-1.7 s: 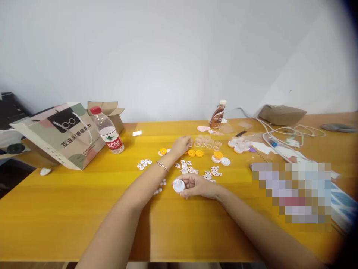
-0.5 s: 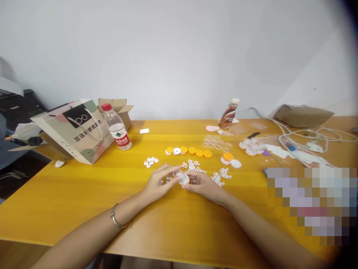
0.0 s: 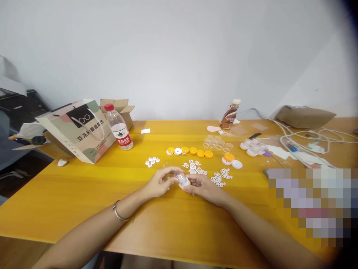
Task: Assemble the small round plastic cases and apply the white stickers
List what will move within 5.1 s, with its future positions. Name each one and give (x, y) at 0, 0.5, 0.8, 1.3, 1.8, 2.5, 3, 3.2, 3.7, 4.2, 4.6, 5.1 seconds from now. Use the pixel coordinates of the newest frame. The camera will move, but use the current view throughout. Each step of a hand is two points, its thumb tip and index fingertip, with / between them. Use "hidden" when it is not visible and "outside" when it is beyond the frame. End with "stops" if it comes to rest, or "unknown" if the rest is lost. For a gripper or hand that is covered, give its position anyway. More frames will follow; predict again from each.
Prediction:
white and orange round case: (184, 183) (182, 181) (181, 184) (184, 181) (184, 181) (184, 179) (183, 182) (183, 183) (240, 148) (259, 151) (261, 151) (262, 152)
clear plastic cover: (181, 180) (180, 180) (180, 182) (181, 180) (181, 179) (182, 177) (181, 181) (181, 181) (237, 146) (258, 149) (261, 150) (262, 151)
left hand: (178, 178)/(183, 172) (181, 181)/(175, 178) (178, 179)/(179, 177) (180, 181)/(178, 179) (179, 183)/(181, 167) (178, 182)/(183, 171) (179, 180)/(180, 175) (179, 183)/(182, 176) (177, 180)/(181, 167) (173, 176)/(177, 168) (155, 156)/(157, 152) (150, 160)/(145, 160)
right hand: (183, 188)/(180, 187) (182, 187)/(182, 188) (181, 189)/(176, 187) (182, 187)/(183, 188) (182, 185)/(178, 182) (184, 184)/(179, 178) (183, 186)/(179, 182) (183, 187)/(178, 180) (231, 144)/(233, 144) (247, 156)/(260, 153) (258, 155)/(280, 149) (249, 149)/(257, 156)

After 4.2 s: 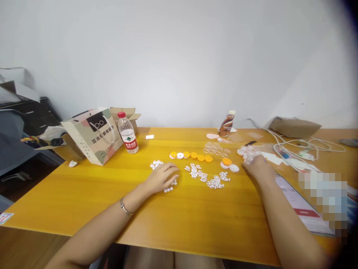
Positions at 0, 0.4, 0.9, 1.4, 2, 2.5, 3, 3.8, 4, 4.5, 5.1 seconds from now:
orange round case half: (173, 155) (173, 155) (173, 155) (173, 155) (173, 155) (174, 152) (184, 191) stops
small white gear wheel: hidden hidden (153, 163) (165, 174) (183, 191) (183, 191) hidden hidden hidden hidden hidden
left hand: (177, 177)/(180, 170) (160, 158)/(162, 155) (155, 162)/(151, 163) (164, 162)/(164, 163) (177, 164)/(177, 162) (176, 155)/(173, 152) (188, 200)/(186, 183) (168, 170)/(167, 172) (169, 169)/(167, 172) (182, 188)/(181, 187) (185, 192)/(184, 191)
right hand: (244, 161)/(255, 159) (253, 160)/(272, 155) (244, 154)/(251, 160) (225, 159)/(232, 166) (221, 158)/(227, 167) (221, 158)/(226, 167) (219, 158)/(226, 167) (212, 161)/(222, 171) (202, 169)/(210, 178) (185, 196)/(185, 189) (185, 196)/(190, 191)

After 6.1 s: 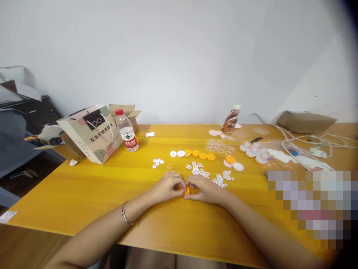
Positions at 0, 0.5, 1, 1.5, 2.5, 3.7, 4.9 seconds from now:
orange round case half: (186, 191) (187, 191) (186, 186) (186, 181) (192, 171) (199, 180) (186, 178)
left hand: (186, 191)/(185, 190) (186, 192)/(184, 190) (184, 188)/(183, 187) (182, 182)/(182, 181) (174, 179)/(174, 179) (163, 185)/(167, 182) (177, 177)/(180, 175)
right hand: (186, 197)/(193, 192) (185, 197)/(192, 192) (185, 192)/(184, 185) (186, 186)/(182, 176) (194, 173)/(190, 166) (203, 183)/(193, 173) (188, 182)/(184, 173)

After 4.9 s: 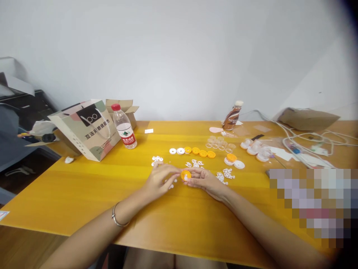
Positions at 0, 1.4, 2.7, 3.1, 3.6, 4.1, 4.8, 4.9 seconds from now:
orange round case half: (186, 176) (186, 179) (185, 184) (184, 182) (182, 184) (186, 182) (196, 206) (197, 208)
left hand: (177, 175)/(180, 173) (169, 173)/(169, 173) (181, 178)/(177, 177) (183, 179)/(182, 180) (183, 181)/(178, 178) (178, 167)/(177, 169) (235, 165)/(236, 155) (234, 164)/(234, 160)
right hand: (189, 181)/(184, 171) (188, 184)/(182, 173) (185, 187)/(179, 180) (184, 185)/(180, 177) (182, 186)/(182, 177) (188, 185)/(187, 177) (207, 209)/(192, 200) (207, 210)/(192, 201)

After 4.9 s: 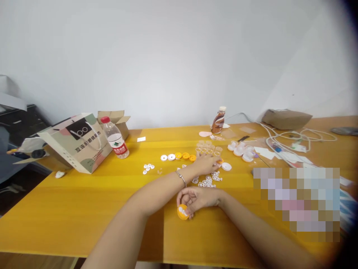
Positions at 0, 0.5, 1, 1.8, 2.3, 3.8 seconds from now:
orange round case half: (183, 212) (182, 207) (177, 186) (177, 179) stops
white round case half: (217, 164) (198, 159) (167, 175) (172, 179) stops
orange round case half: (220, 161) (211, 159) stops
left hand: (220, 166)/(221, 162) (199, 163)/(203, 148) (166, 176)/(170, 170) (174, 183)/(173, 177) (174, 186)/(173, 181) (171, 187)/(174, 176)
right hand: (191, 213)/(179, 206) (187, 209)/(179, 200) (180, 192)/(177, 181) (175, 186)/(177, 178) (176, 187)/(173, 179) (174, 187)/(174, 179)

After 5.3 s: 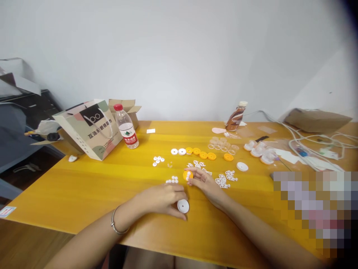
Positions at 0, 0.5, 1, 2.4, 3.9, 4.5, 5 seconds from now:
orange round case half: (188, 176) (184, 189) (188, 193) (189, 195) (190, 177) (188, 180) (186, 181)
white round case half: (183, 205) (182, 206) (182, 206) (182, 206) (184, 178) (184, 180) (182, 181)
left hand: (186, 220)/(188, 205) (183, 187)/(185, 187) unknown
right hand: (188, 178)/(186, 170) (184, 190)/(185, 180) (187, 194)/(186, 181) (192, 196)/(188, 183) (188, 183)/(188, 173) (187, 186)/(185, 177) (187, 186)/(184, 178)

